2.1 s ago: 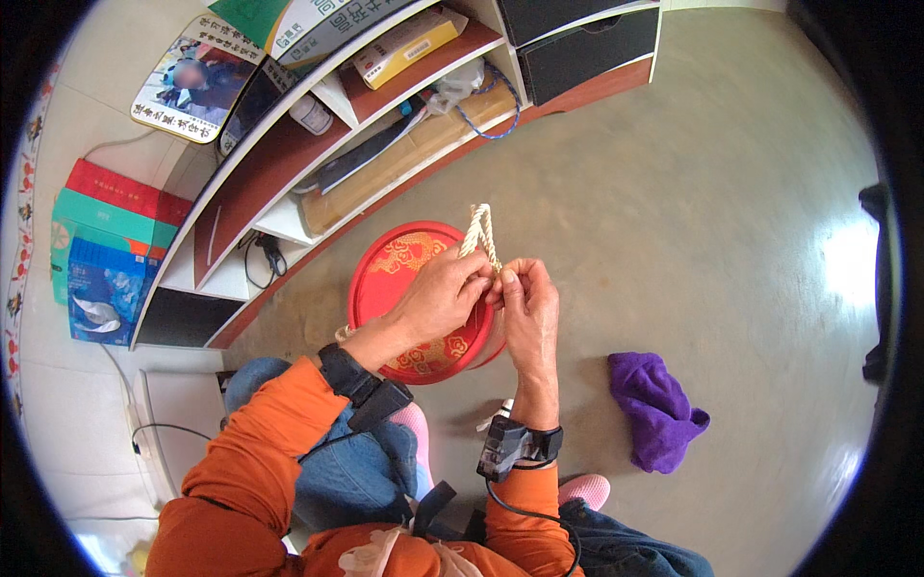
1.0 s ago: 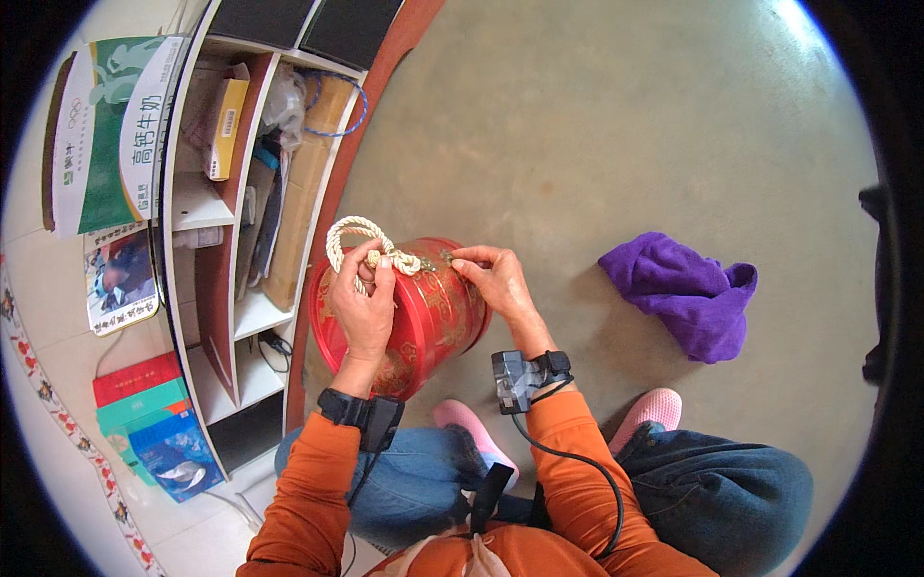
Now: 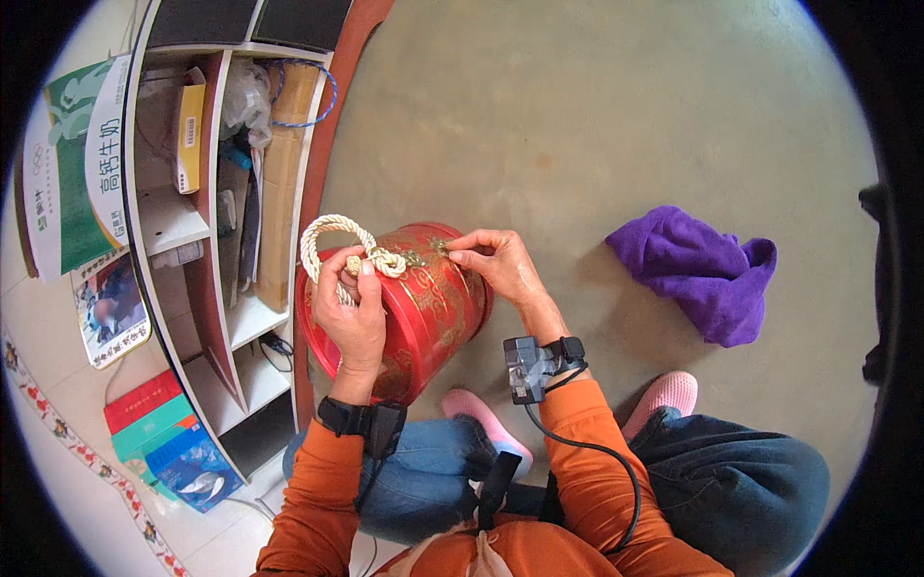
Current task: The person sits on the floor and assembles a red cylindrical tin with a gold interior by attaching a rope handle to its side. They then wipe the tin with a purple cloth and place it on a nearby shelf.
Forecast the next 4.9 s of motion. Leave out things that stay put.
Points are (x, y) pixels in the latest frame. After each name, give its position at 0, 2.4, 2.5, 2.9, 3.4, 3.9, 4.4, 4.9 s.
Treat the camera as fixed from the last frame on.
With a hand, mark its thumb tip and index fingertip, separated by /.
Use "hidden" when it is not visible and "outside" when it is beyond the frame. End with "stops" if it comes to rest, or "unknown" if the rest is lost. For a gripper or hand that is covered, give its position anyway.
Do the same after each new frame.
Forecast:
red round tin with rope handle: (401, 306) (405, 311) (404, 311) (396, 317) (394, 304) (430, 282) (435, 284) (422, 280)
left hand: (365, 265)/(357, 250) (366, 256)/(358, 253) (366, 256)/(358, 253) (342, 275)/(335, 260) (316, 340)/(354, 320) (309, 358)/(315, 267) (364, 396)/(312, 321) (339, 326)/(376, 287)
right hand: (454, 254)/(450, 249) (437, 244)/(442, 236) (437, 241)/(443, 235) (476, 225)/(477, 217) (377, 278)/(392, 216) (555, 272)/(546, 239) (537, 305)/(535, 268) (466, 212)/(509, 167)

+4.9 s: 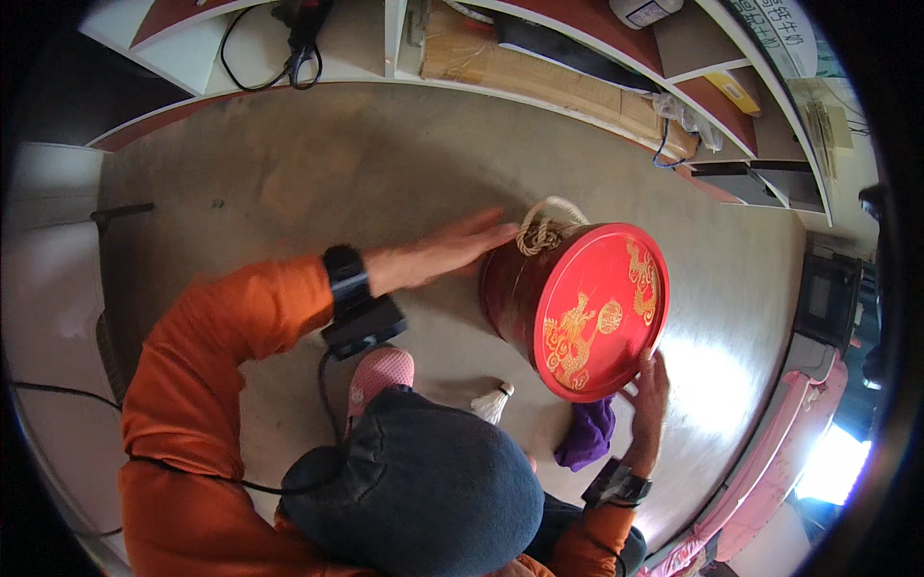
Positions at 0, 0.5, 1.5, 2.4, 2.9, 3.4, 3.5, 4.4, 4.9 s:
red round tin with rope handle: (577, 309) (558, 311) (496, 264) (443, 255) (445, 253) (464, 264) (461, 262) (518, 276) (520, 276)
left hand: (523, 246)/(503, 227) (539, 260)/(525, 244) (554, 310)/(569, 281) (533, 301)/(565, 273) (535, 308)/(562, 272) (553, 259)/(568, 210) (512, 167)/(510, 116) (478, 260)/(443, 199) (493, 174)/(471, 165)
right hand: (655, 345)/(654, 339) (627, 326)/(603, 307) (539, 378)/(555, 356) (504, 276)/(498, 270) (514, 259)/(505, 259) (524, 255)/(511, 260) (527, 276)/(509, 279) (626, 317)/(611, 309) (592, 323)/(613, 281)

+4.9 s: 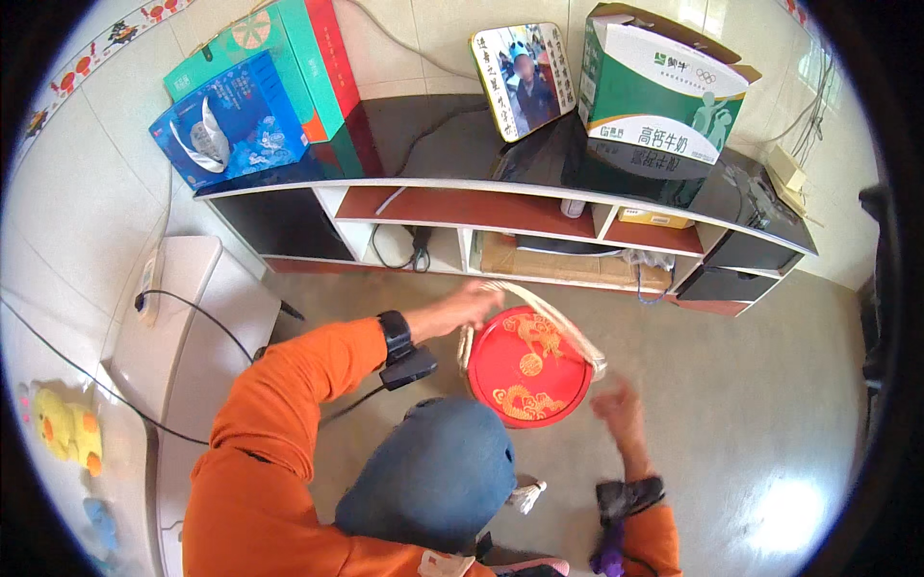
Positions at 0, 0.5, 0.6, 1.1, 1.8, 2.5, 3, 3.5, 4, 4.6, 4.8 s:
purple cloth: (609, 548) (639, 483) (636, 412) (539, 321) (573, 334) (621, 406) (583, 389) (639, 339) (418, 133) (403, 130) (399, 125)
white shuttlecock: (525, 496) (525, 496) (525, 496) (525, 496) (525, 496) (516, 518) (462, 314) (471, 337) (316, 186) (320, 167) (322, 166)
left hand: (502, 304)/(498, 307) (491, 327)/(497, 329) (497, 328)/(500, 330) (495, 326)/(502, 316) (486, 326)/(487, 299) (520, 511)/(522, 509) (482, 295)/(482, 309) (489, 313)/(491, 327) (314, 165)/(310, 168) (321, 147)/(308, 151) (321, 148)/(310, 152)
right hand: (596, 411)/(612, 383) (645, 469)/(669, 455) (616, 436)/(654, 401) (538, 345)/(526, 325) (570, 348)/(570, 327) (637, 388)/(633, 379) (598, 375)/(594, 366) (659, 348)/(658, 331) (445, 114)/(458, 91) (391, 113)/(380, 102) (387, 115)/(371, 112)

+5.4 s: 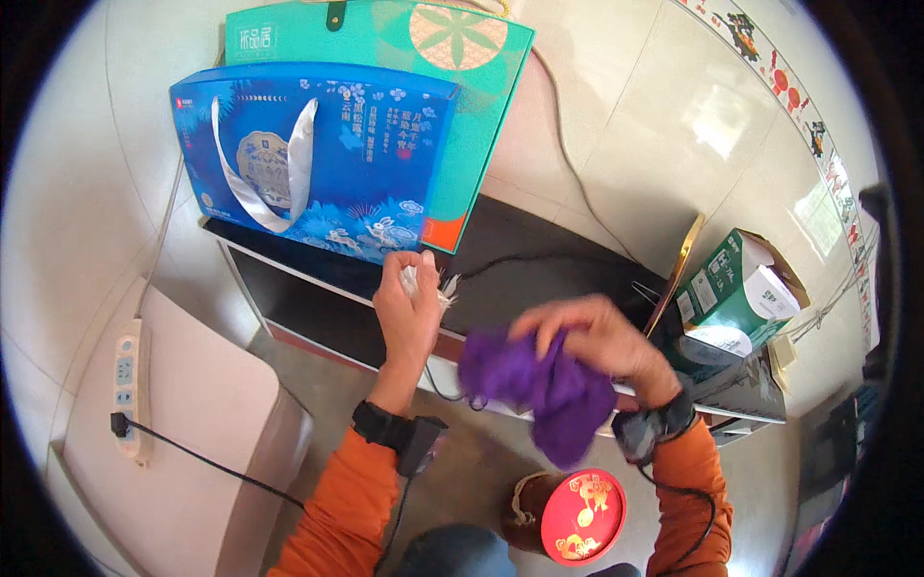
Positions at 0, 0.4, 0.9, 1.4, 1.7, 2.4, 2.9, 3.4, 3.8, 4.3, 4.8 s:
purple cloth: (541, 387) (529, 293) (603, 491) (677, 491) (645, 503) (655, 503) (657, 509) (646, 509) (640, 508) (637, 509) (651, 508)
white shuttlecock: (427, 284) (426, 286) (447, 281) (573, 467) (493, 508) (486, 401) (486, 401) (486, 401) (440, 541) hidden hidden
left hand: (430, 258)/(423, 267) (434, 254)/(422, 264) (472, 254)/(451, 254) (596, 458)/(585, 454) (531, 501)/(513, 500) (439, 309)/(453, 308) (420, 480)/(418, 455) (380, 530)/(387, 506) (407, 535)/(410, 519) (467, 343)/(449, 320) (531, 499)/(515, 473)
right hand: (567, 341)/(549, 344) (508, 258)/(510, 229) (613, 478)/(588, 450) (707, 469)/(709, 453) (681, 476)/(685, 463) (680, 485)/(683, 466) (681, 494)/(685, 474) (667, 496)/(671, 475) (658, 499)/(662, 477) (657, 499)/(661, 477) (668, 492)/(672, 474)

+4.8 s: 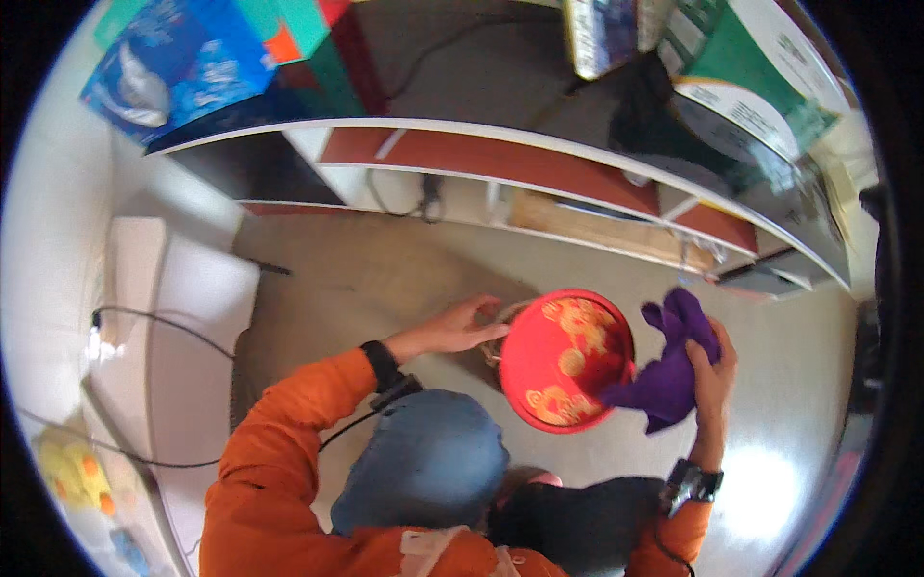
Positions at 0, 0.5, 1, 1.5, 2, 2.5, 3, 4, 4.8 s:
red round tin with rope handle: (563, 361) (563, 363) (546, 352) (229, 68) (345, 1) outside outside stops
purple cloth: (670, 364) (622, 435) (608, 446) (588, 427) (512, 149) (532, 380) (557, 378) (619, 383) (653, 296)
left hand: (504, 332)/(495, 300) (515, 351)/(524, 329) (478, 343)/(494, 311) (128, 52)/(184, 55) outside (413, 116)/(295, 46) (400, 48)/(325, 8) (636, 314)/(635, 265) (646, 282)/(641, 255)
right hand: (692, 342)/(701, 314) (625, 400)/(624, 371) (612, 414)/(604, 379) (654, 362)/(630, 152) (513, 38)/outside (583, 326)/(554, 297) (604, 343)/(580, 311) (667, 324)/(688, 248) (692, 287)/(684, 240)

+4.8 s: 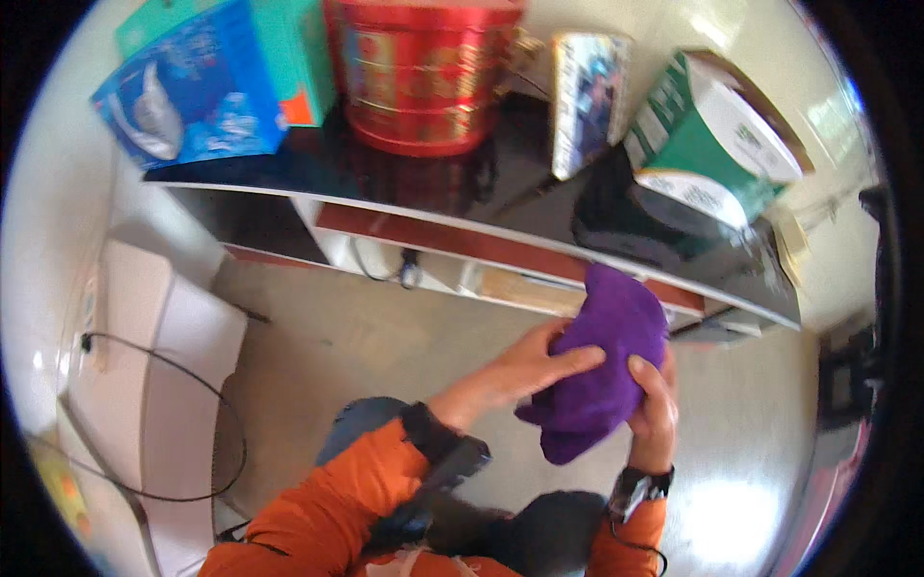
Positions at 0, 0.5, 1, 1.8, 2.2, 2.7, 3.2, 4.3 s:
purple cloth: (601, 361) (527, 203) (372, 306) (710, 307) (533, 368) (647, 216) (737, 263) (185, 173)
left hand: (595, 351)/(593, 327) (546, 330)/(564, 344) (548, 341)/(572, 358) (556, 316)/(606, 343) (548, 349)/(566, 328) (522, 312)/(542, 325) (532, 316)/(545, 326) (587, 409)/(592, 395)
right hand: (632, 353)/(629, 315) (533, 243)/(540, 183) (400, 309)/(385, 225) (725, 335)/(786, 322) (538, 392)/(570, 335) (631, 266)/(645, 216) (733, 273)/(728, 261) (218, 184)/(191, 171)

